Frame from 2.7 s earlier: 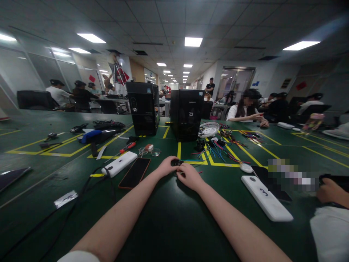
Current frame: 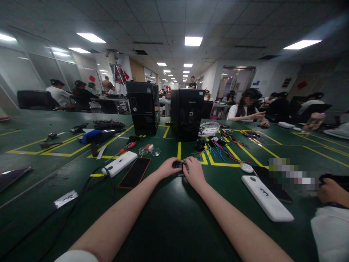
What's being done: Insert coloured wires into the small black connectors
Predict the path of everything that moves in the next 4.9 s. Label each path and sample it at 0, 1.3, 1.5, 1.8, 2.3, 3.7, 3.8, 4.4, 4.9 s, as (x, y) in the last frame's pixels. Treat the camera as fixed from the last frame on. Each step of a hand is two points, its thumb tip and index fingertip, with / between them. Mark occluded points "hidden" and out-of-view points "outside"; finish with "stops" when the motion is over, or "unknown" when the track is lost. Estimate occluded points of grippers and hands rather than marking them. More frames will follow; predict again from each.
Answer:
small black connector: (177, 164) (178, 167) (178, 167) (180, 167) (177, 163) (183, 166) (191, 167) (213, 171) (231, 174)
red wire: (181, 175) (181, 175) (181, 175) (181, 175) (200, 174) hidden hidden hidden hidden
left hand: (182, 169)/(182, 163) (183, 172)/(184, 165) (183, 172)/(184, 165) (184, 173)/(184, 165) (179, 168)/(180, 161) (182, 170)/(183, 157) (181, 168)/(181, 154) (180, 167)/(183, 158) (181, 167)/(183, 160)
right hand: (185, 165)/(183, 163) (185, 165)/(183, 164) (184, 165)/(183, 164) (188, 161)/(187, 160) (176, 177)/(176, 176) (185, 171)/(188, 164) (192, 170)/(196, 167) unknown

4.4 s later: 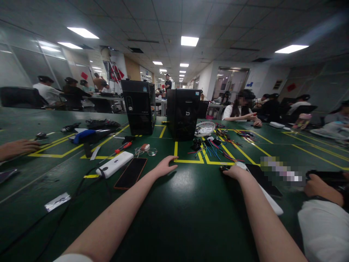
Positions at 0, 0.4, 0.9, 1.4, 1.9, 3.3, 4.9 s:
small black connector: (209, 169) (225, 171) stops

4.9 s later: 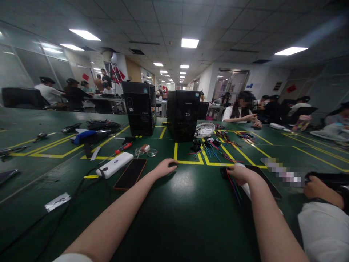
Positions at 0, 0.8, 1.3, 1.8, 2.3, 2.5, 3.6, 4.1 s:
small black connector: (225, 172) hidden hidden hidden (172, 165) (172, 165) (176, 167) (172, 165)
blue wire: (236, 189) (197, 175) (198, 172) (198, 172) (198, 172) (198, 172) (198, 172) hidden
green wire: (238, 191) (198, 179) (198, 173) stops
left hand: (177, 166)/(179, 163) (172, 158)/(176, 156) (172, 159)/(177, 158) (172, 160)/(176, 157) (171, 160)/(175, 156) (170, 158)/(174, 155) (174, 165)/(177, 158) (176, 171)/(176, 165)
right hand: (226, 171)/(226, 170) (174, 171)/(172, 162) (176, 171)/(172, 161) (173, 173)/(173, 162) (175, 169)/(174, 165) (175, 170)/(175, 166) (182, 170)/(177, 164) (177, 169)/(174, 166)

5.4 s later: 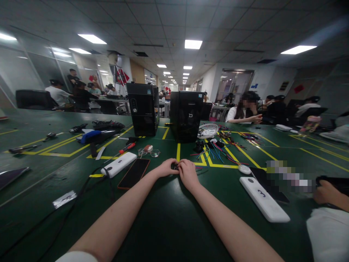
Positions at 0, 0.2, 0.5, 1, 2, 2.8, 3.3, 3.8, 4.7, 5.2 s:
right hand: (180, 168)/(178, 168) (180, 168)/(178, 168) (180, 168)/(178, 168) (181, 168)/(179, 167) (181, 167)/(179, 167) (180, 166)/(179, 165) (178, 177)/(177, 176) (185, 166)/(183, 166) (185, 165)/(184, 165) (180, 169)/(179, 167)

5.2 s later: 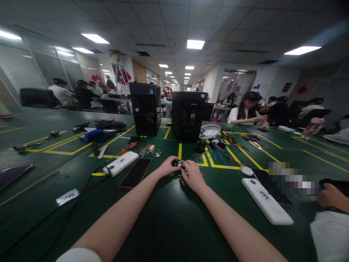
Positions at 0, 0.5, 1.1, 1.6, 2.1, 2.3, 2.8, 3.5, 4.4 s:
small black connector: (177, 163) (177, 164) (178, 165) (177, 164) (178, 164) (179, 165) (179, 165) (179, 165) (233, 174)
red wire: (202, 175) (202, 175) (202, 175) (202, 175) (184, 176) (184, 176) (184, 175) (184, 173) hidden
blue wire: (201, 171) (201, 171) (201, 171) (201, 171) (205, 179) (207, 182) (213, 192) hidden hidden
left hand: (180, 168)/(180, 161) (181, 169)/(181, 163) (182, 171)/(181, 164) (180, 168)/(180, 161) (178, 168)/(179, 157) (179, 168)/(180, 158) (179, 168)/(180, 157) (179, 168)/(180, 157) (186, 173)/(189, 164)
right hand: (183, 169)/(181, 168) (182, 163)/(180, 162) (185, 161)/(183, 160) (181, 174)/(179, 174) (185, 177)/(183, 177) (187, 178)/(184, 178) (188, 182)/(186, 180) (190, 178)/(188, 176) (227, 175)/(231, 174)

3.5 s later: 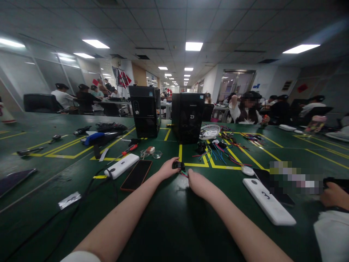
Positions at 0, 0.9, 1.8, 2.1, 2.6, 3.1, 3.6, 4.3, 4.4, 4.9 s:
small black connector: (178, 166) (232, 174) stops
left hand: (179, 170)/(180, 158) (187, 174)/(189, 165) (186, 174)/(189, 167) stops
right hand: (190, 179)/(188, 177) (228, 176)/(232, 174) (242, 175)/(238, 170) (243, 175)/(238, 174) (243, 177)/(238, 173) (240, 175)/(236, 171) (240, 170)/(239, 173) (236, 169)/(235, 171) (237, 171)/(235, 171) (235, 174)/(232, 171)

